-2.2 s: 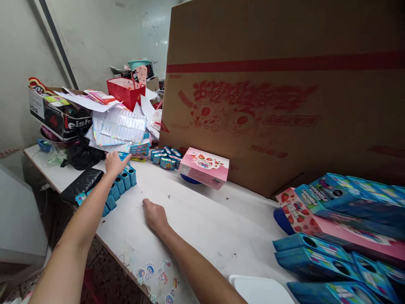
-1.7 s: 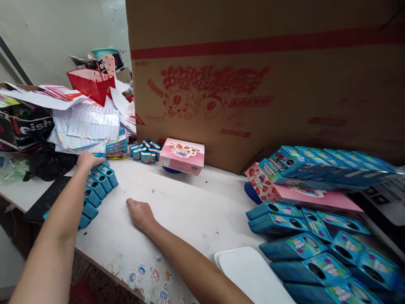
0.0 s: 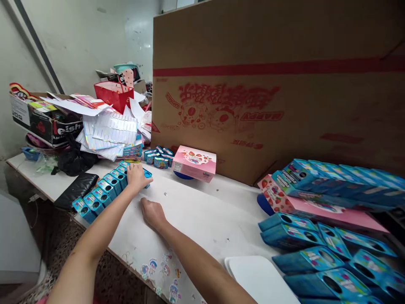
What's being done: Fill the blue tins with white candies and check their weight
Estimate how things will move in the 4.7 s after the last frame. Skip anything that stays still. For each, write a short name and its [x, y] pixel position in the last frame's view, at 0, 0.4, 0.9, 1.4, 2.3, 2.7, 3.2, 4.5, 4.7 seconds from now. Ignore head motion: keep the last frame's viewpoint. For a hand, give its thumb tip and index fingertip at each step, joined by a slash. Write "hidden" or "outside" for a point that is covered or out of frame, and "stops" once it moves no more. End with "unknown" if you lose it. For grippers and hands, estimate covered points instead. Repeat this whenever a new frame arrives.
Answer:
blue candy tin: [146, 177] [143, 177] [143, 177] [143, 177] [143, 177] [160, 176] [159, 173] [150, 166] [150, 166]
left hand: [151, 178]/[142, 169] [136, 197]/[117, 181] [109, 207]/[80, 203] [130, 204]/[132, 194] [141, 179]/[142, 178] [167, 174]/[163, 161] [164, 176]/[157, 166] [290, 252]/[285, 230] outside/[362, 294]

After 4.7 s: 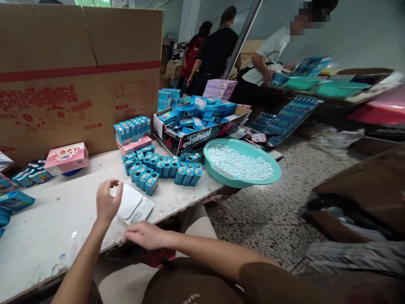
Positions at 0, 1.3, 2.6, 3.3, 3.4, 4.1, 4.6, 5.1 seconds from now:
blue candy tin: [152, 183] [125, 197] [106, 211] [106, 216] [107, 214] [113, 213] [119, 204] [121, 199]
left hand: [121, 186]/[118, 184] [127, 200]/[118, 196] [109, 217]/[90, 215] [108, 218]/[92, 217] [109, 217]/[94, 216] [116, 218]/[102, 214] [120, 207]/[108, 203] [123, 203]/[110, 199]
right hand: [125, 231]/[126, 232] [200, 206]/[195, 210] [156, 219]/[146, 211] [156, 220]/[146, 211] [156, 221]/[145, 212] [163, 209]/[157, 205] [167, 207]/[160, 203] [170, 206]/[163, 204]

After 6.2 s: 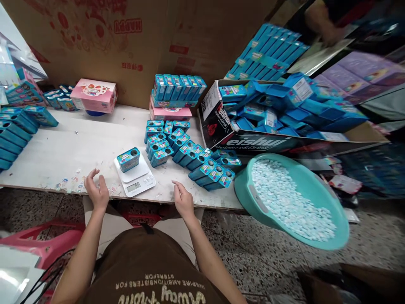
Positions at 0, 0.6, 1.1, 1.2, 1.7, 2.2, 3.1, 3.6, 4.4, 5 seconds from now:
blue candy tin: [128, 160] [128, 160] [128, 160] [128, 160] [155, 175] [165, 173] [138, 156] [129, 155] stops
handful of white candies: hidden hidden hidden hidden [173, 191] [169, 185] [179, 183] [187, 189] [185, 190] [175, 191]
left hand: [101, 178]/[96, 170] [102, 181]/[105, 177] [106, 179]/[105, 174] [117, 174]/[104, 164] [147, 178]/[155, 168] [155, 179]/[173, 177] [140, 163]/[133, 152] [125, 166]/[113, 154] [124, 162]/[114, 152] [121, 166]/[112, 157]
right hand: [176, 187]/[172, 182] [175, 182]/[173, 192] [179, 181]/[178, 193] [179, 181]/[179, 192] [171, 177]/[171, 184] [168, 172]/[169, 175] [179, 171]/[177, 176] [185, 176]/[185, 183] [183, 177]/[182, 184] [165, 182]/[162, 186]

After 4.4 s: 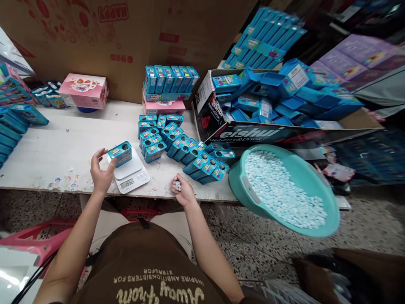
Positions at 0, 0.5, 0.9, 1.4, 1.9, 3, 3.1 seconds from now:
blue candy tin: [120, 154] [120, 155] [121, 155] [150, 171] [149, 172] [113, 156] [112, 158]
handful of white candies: [178, 185] [168, 186] [161, 187] [157, 184] hidden hidden hidden
left hand: [115, 159]/[104, 149] [112, 164]/[103, 155] [124, 162]/[119, 155] [140, 176]/[152, 171] [138, 175]/[148, 168] [119, 164]/[112, 160] [117, 165]/[111, 160]
right hand: [176, 172]/[175, 179] [157, 178]/[155, 182] [158, 174]/[155, 179] [153, 171]/[152, 172] unknown

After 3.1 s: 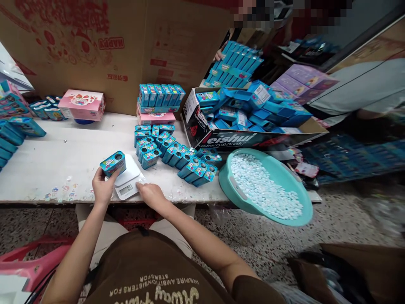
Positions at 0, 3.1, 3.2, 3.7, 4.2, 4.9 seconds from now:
blue candy tin: [113, 164] [87, 177] [87, 177] [87, 177] [87, 177] [113, 159]
right hand: [141, 189]/[138, 186] [169, 183]/[164, 188] unknown

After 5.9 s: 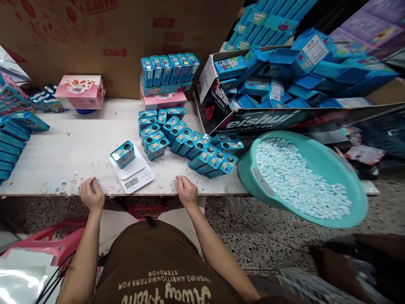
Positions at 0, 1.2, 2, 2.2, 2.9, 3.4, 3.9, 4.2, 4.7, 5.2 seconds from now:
right hand: [178, 178]/[174, 179] [119, 143]/[121, 147] [120, 151]/[126, 149] [116, 150]/[125, 150] [165, 158]/[171, 170] [173, 171]/[173, 174] [118, 138]/[123, 145] [111, 139]/[118, 147] [115, 136]/[121, 145] [160, 152]/[163, 162]

